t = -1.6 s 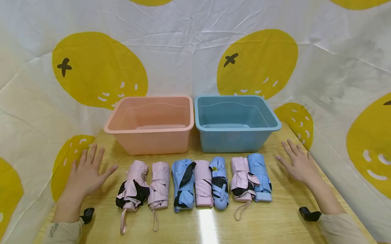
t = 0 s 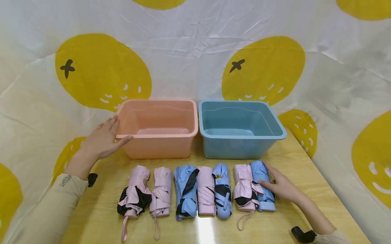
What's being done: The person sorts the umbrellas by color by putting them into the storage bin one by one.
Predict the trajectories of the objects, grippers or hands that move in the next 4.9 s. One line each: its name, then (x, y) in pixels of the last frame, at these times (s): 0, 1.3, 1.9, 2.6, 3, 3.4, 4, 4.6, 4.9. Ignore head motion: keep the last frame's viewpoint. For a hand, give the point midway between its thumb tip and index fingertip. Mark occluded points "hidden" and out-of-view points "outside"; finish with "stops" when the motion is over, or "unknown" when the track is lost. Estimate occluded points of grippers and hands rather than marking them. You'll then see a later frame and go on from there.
plain blue folded umbrella: (263, 185) (270, 181) (275, 159) (254, 117) (234, 110) (219, 115) (211, 122) (209, 126) (209, 128)
right hand: (262, 172) (274, 168) (284, 148) (262, 104) (238, 96) (219, 104) (209, 113) (210, 117) (208, 119)

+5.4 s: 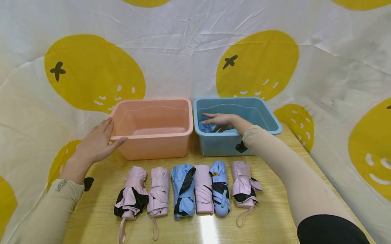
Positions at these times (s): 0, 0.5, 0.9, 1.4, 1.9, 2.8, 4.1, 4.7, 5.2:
pink and black folded umbrella: (243, 184) (243, 184) (243, 184) (243, 184) (243, 184) (241, 184) (240, 168) (219, 143) (196, 126)
right hand: (202, 119) (206, 115) (222, 109) (249, 130) (254, 162) (237, 170) (243, 156) (222, 131) (197, 113)

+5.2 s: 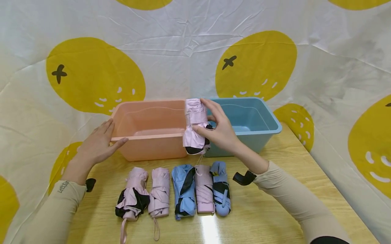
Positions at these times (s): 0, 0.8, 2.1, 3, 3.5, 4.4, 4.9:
pink and black folded umbrella: (195, 126) (167, 108) (156, 127) (158, 130) (164, 132) stops
right hand: (197, 113) (166, 96) (153, 124) (153, 124) (152, 125) (157, 117) (182, 122)

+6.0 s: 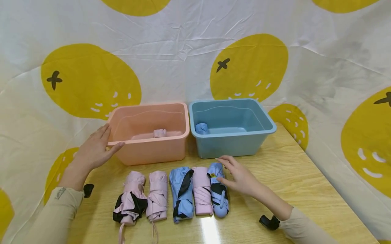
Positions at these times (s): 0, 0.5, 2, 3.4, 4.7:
blue and black folded umbrella: (218, 190) (218, 189) (218, 178) (231, 125) (214, 122)
right hand: (216, 170) (211, 179) (216, 171) (233, 117) (211, 115)

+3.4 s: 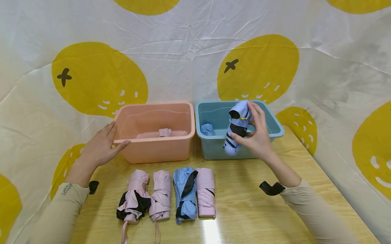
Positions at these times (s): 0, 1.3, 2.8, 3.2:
blue and black folded umbrella: (238, 127) (220, 123) (219, 130) (217, 130)
right hand: (240, 119) (217, 116) (215, 127) (216, 121)

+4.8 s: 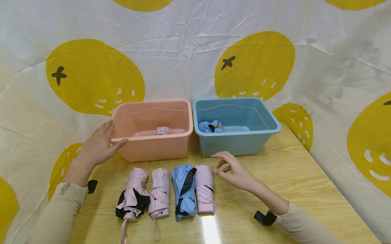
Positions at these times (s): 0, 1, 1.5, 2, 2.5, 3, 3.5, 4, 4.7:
plain pink folded umbrella: (205, 189) (204, 189) (206, 190) (207, 190) (209, 181) (206, 165) (196, 135) (176, 111) (156, 117)
right hand: (212, 166) (197, 177) (197, 179) (203, 178) (206, 171) (205, 155) (196, 124) (175, 100) (153, 107)

